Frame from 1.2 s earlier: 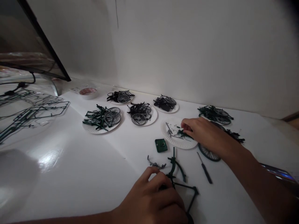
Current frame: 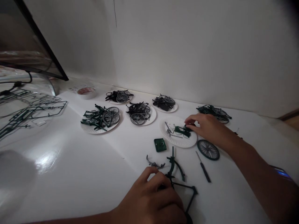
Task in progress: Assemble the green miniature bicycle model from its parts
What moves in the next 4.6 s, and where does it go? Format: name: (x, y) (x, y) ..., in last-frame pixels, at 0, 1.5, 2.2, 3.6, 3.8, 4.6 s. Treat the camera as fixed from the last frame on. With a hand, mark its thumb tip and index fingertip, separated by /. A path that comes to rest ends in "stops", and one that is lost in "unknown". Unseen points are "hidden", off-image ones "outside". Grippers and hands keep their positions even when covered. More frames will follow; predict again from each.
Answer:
green miniature bicycle frame with rear wheel: (182, 196) (182, 196) (182, 197) (182, 206) (181, 205) (181, 201)
left hand: outside/(187, 219) outside/(184, 219) outside/(183, 218) outside outside/(188, 220) (185, 223)/(185, 223)
right hand: (187, 124)/(185, 124) (184, 125)/(185, 124) (187, 121)/(187, 124) (198, 200)/(194, 189) (202, 199)/(198, 190) (200, 209)/(190, 196)

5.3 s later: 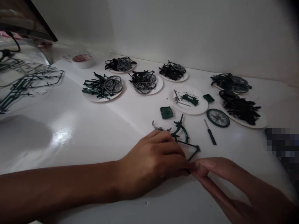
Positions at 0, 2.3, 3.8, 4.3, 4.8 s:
small black-handled screwdriver: (211, 134) (211, 134) (228, 168) (215, 170) (215, 171)
left hand: (192, 173)/(192, 168) (188, 172)/(190, 166) (187, 171)/(191, 162) stops

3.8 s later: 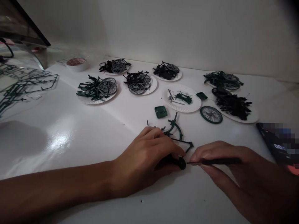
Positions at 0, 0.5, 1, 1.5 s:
small black-handled screwdriver: (216, 162) (204, 164) (204, 165) (200, 170)
right hand: (201, 164)/(199, 158) (196, 164)/(192, 159) (198, 163)/(192, 157) (198, 169)/(183, 160)

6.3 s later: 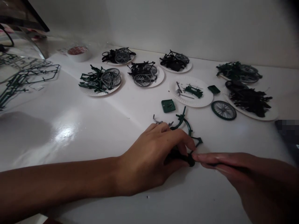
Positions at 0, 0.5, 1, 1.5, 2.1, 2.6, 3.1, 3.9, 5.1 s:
green miniature bicycle frame with rear wheel: (184, 152) (184, 154) (180, 154) (182, 155) (181, 154) (182, 151) (190, 148) (198, 150) (223, 149)
left hand: (185, 163)/(191, 152) (186, 163)/(192, 151) (186, 164)/(191, 151) (188, 163)/(194, 153) (188, 164)/(193, 151) (187, 163)/(191, 154) (190, 161)/(192, 154) (185, 132)/(176, 130) (194, 143)/(192, 138)

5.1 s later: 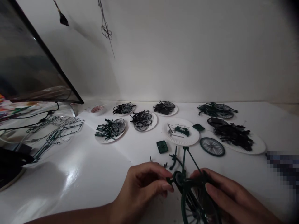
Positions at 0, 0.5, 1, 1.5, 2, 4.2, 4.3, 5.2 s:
green miniature bicycle frame with rear wheel: (192, 190) (194, 200) (194, 207) (204, 216) (210, 211) outside outside outside
left hand: (172, 185)/(172, 180) (171, 191)/(179, 186) (172, 189)/(170, 190) (173, 128)/(170, 124) (180, 132)/(178, 127) unknown

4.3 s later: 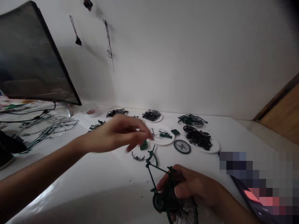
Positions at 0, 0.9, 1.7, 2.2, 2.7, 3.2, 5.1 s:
green miniature bicycle frame with rear wheel: (171, 196) (169, 190) (159, 169) (159, 171) (153, 170) (149, 168) (133, 182)
small dark pedal crank piece: hidden hidden (135, 163) (141, 164) (141, 160) (137, 164) hidden
right hand: (177, 197)/(160, 188) (178, 191)/(160, 186) (153, 165)/(155, 162) (152, 172)/(155, 168) (152, 162)/(151, 164) (148, 173)/(152, 158) unknown

